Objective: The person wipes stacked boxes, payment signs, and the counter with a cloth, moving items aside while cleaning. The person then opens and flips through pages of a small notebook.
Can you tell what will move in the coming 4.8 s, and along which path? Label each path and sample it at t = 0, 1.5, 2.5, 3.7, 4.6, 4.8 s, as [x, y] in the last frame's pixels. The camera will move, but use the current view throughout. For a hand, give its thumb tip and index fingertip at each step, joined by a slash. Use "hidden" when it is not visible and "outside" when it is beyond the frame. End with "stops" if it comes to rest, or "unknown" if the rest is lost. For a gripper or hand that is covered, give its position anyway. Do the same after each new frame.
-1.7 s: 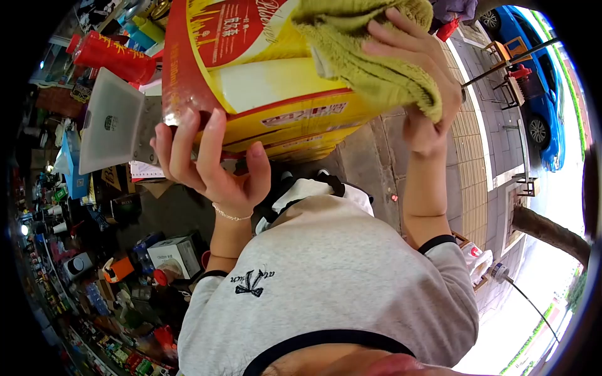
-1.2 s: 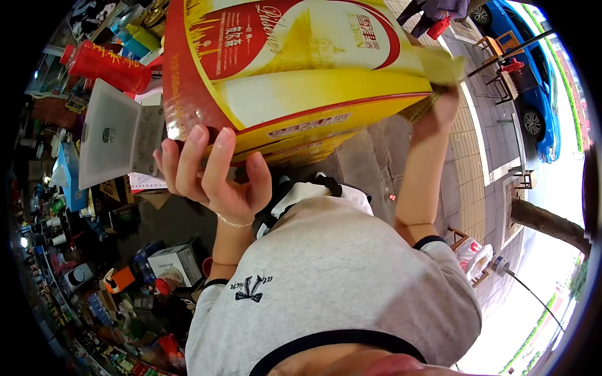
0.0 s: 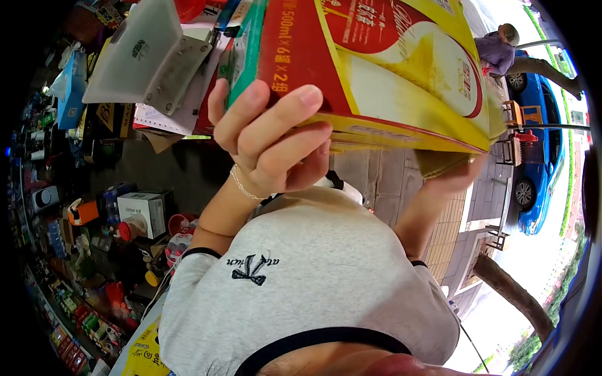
yellow-green cleaning cloth: [461, 150] [480, 144] [387, 163] [318, 142] [309, 149] [323, 158]
left hand: [324, 125]/[326, 126] [309, 131]/[309, 135] [323, 142]/[313, 103] [322, 131]/[309, 116] [325, 135]/[301, 119] [311, 131]/[295, 119]
right hand: [485, 142]/[478, 113] [483, 197]/[477, 150] [398, 152]/[396, 143] [298, 158]/[285, 143] [302, 155]/[296, 136] [322, 168]/[318, 160]

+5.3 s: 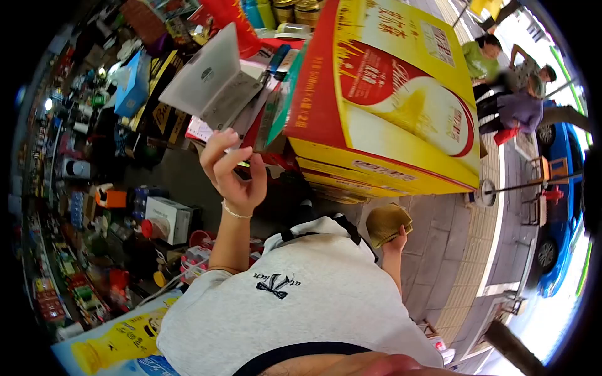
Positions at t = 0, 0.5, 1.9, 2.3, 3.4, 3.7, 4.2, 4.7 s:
yellow-green cleaning cloth: [388, 224] [439, 207] [422, 198] [420, 202] [419, 202] [417, 203] [405, 207] [395, 209]
teal QR payment sign: [285, 99] [284, 101] [401, 3] [394, 3] outside outside [405, 2] [405, 2]
white stand sign with green QR code: [209, 77] [209, 77] [209, 77] [209, 77] [209, 77] [209, 77] [209, 77] [198, 92]
left hand: [256, 150]/[247, 146] [268, 148]/[255, 133] outside outside outside unknown
right hand: [402, 222]/[395, 211] [457, 198]/[451, 184] [440, 191]/[433, 174] [442, 198]/[433, 181] [439, 195]/[431, 179] [437, 196]/[429, 179] [422, 192]/[412, 178] [406, 188]/[400, 180]

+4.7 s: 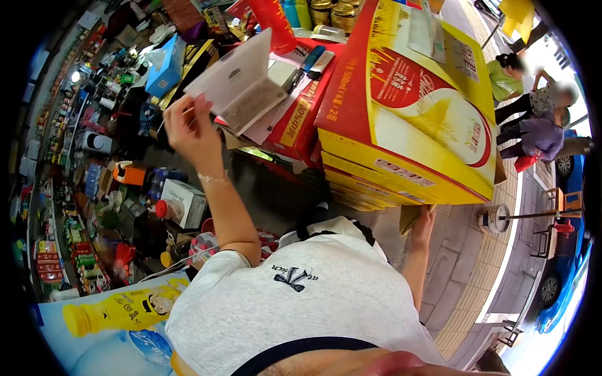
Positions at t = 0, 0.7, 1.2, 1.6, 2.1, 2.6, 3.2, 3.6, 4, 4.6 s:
teal QR payment sign: [428, 23] [428, 23] [428, 23] [428, 23] [428, 23] [428, 23] [428, 23] outside outside outside
white stand sign with green QR code: [235, 79] [135, 113] [352, 38] [375, 36] [384, 36] [396, 24] stops
left hand: [200, 94]/[196, 95] [91, 99]/[101, 11] outside outside [369, 151]/[371, 63] [334, 49]/[340, 21] [364, 17]/outside [374, 14]/outside [381, 19]/outside [381, 19]/outside

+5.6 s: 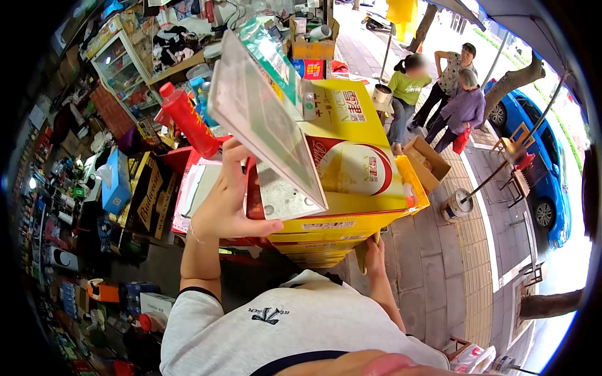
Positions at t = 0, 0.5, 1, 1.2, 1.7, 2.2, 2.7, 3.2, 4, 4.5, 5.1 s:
yellow-green cleaning cloth: [363, 254] [363, 254] [361, 262] [361, 262] [361, 263] [359, 264] [355, 264] [355, 269] [357, 261] stops
white stand sign with green QR code: [268, 130] [272, 112] [281, 104] stops
blue cylindrical speaker with QR card: hidden hidden hidden hidden hidden [182, 234] [182, 234] hidden hidden [168, 202] [126, 213]
left hand: [278, 223]/[262, 149] [265, 210]/[255, 129] [193, 221]/[181, 214] [199, 217]/[180, 209] [170, 140]/[151, 137] [153, 211]/[146, 212] [180, 235]/[169, 233] [200, 215]/[196, 207] [178, 201]/[174, 193] [173, 204]/[160, 177] [124, 231]/[102, 198]
right hand: [368, 232]/[363, 223] [366, 231]/[362, 221] [359, 240]/[356, 237] [358, 240]/[356, 236] [361, 248]/[359, 242] [359, 251]/[357, 246] [358, 251]/[356, 245] [361, 255]/[359, 252] [361, 256]/[360, 250] [357, 254]/[353, 247] [358, 250]/[354, 243]

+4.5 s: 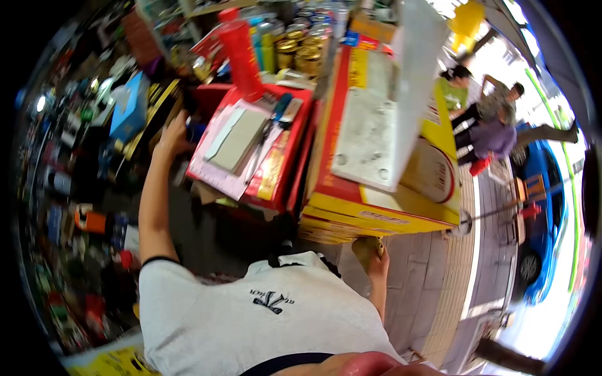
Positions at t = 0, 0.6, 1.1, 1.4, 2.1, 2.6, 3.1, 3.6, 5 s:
yellow-green cleaning cloth: [366, 250] [367, 253] [370, 249] [371, 252] [383, 260] [386, 258] [384, 256] [384, 258] [279, 254]
blue cylindrical speaker with QR card: [195, 130] [153, 129] [232, 264] [373, 323] [509, 124] [457, 94] [446, 84] [412, 61] [412, 61]
left hand: [199, 133]/[194, 101] [140, 153]/[124, 107] [205, 304]/[168, 292] [323, 367]/[439, 351] [512, 116]/[526, 78] [460, 88]/[477, 62] [452, 80]/[468, 55] [552, 191]/[575, 200] [272, 261]/[268, 253]
right hand: [372, 246]/[371, 237] [374, 241]/[373, 233] [377, 243]/[376, 234] [376, 252]/[375, 242] [390, 260]/[389, 253] [391, 260]/[390, 254] [390, 256]/[389, 250] [392, 254]/[391, 248] [297, 256]/[295, 245]

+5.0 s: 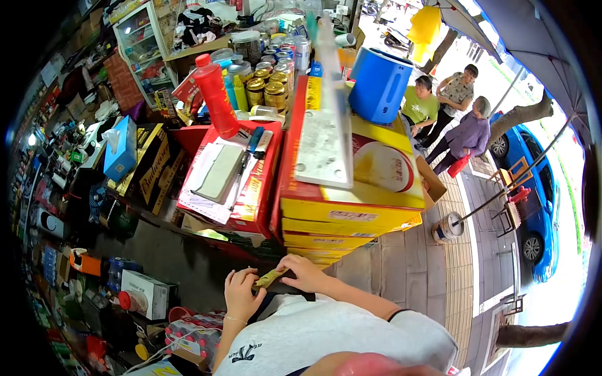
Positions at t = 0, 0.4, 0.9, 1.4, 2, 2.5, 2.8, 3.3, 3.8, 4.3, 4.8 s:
yellow-green cleaning cloth: [268, 278] [211, 284] [181, 278] [186, 240] [205, 249] [255, 250] [252, 223] [248, 255] [243, 204] stops
left hand: [262, 285]/[258, 278] [203, 290]/[198, 283] [174, 279]/[170, 272] [182, 242]/[180, 234] [165, 226]/[165, 219] [178, 212]/[178, 200] [182, 211]/[181, 203] [182, 205]/[182, 203] [182, 205]/[181, 202] [181, 205]/[179, 203] [197, 193]/[197, 172]
right hand: [285, 278]/[282, 267] [227, 281]/[225, 274] [193, 279]/[193, 272] [195, 252]/[190, 234] [211, 249]/[212, 246] [245, 247]/[266, 242] [240, 224]/[252, 217] [249, 253]/[259, 246] [231, 217]/[242, 201] [239, 221]/[246, 207] [236, 227]/[240, 206]

